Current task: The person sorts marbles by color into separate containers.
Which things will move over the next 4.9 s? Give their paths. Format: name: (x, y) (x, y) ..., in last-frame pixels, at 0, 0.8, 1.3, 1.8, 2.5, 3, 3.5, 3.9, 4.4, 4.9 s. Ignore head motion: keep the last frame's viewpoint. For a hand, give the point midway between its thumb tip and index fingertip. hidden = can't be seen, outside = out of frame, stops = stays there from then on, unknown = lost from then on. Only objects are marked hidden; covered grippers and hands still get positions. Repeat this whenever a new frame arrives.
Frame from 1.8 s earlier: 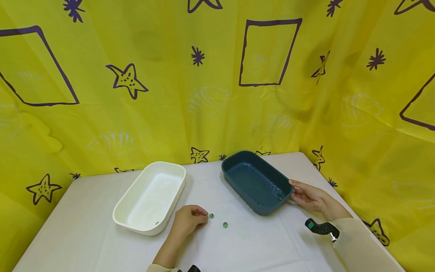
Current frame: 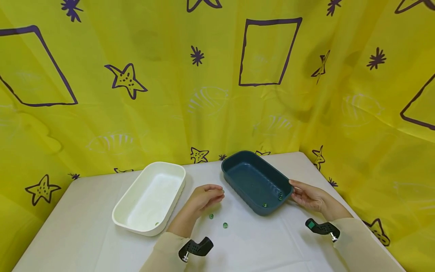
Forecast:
green glass marble: (222, 191) (234, 185) (243, 183) (266, 201) stops
left hand: (225, 191) (238, 186) (244, 183) (236, 186) (214, 204) (215, 214) (216, 218) (216, 218) (216, 217) (215, 213)

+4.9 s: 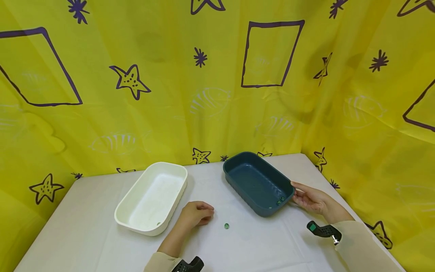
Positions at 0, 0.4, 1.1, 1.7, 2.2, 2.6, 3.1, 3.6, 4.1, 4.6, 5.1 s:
green glass marble: (213, 212) (214, 208) (218, 200) (225, 194) (237, 188) (241, 187) (244, 187) hidden hidden hidden hidden
left hand: (217, 213) (217, 209) (221, 201) (229, 193) (240, 189) (244, 188) (247, 187) (241, 196) (230, 213) (231, 224) (231, 228)

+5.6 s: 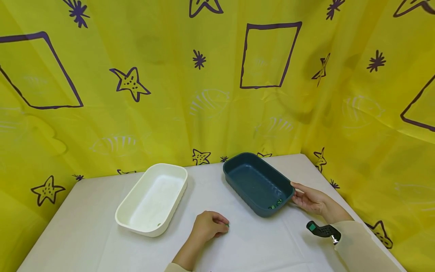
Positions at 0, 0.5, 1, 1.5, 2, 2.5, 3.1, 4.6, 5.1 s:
green glass marble: (228, 225) (226, 223) (226, 219) (228, 214) (228, 206) (230, 198) (237, 188) (260, 186) (260, 186)
left hand: (231, 229) (230, 225) (230, 221) (232, 216) (232, 206) (235, 199) (240, 191) (244, 184) (240, 188)

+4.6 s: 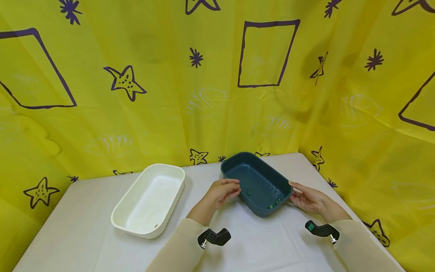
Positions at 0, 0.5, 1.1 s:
left hand: (242, 184) (238, 188) (227, 195)

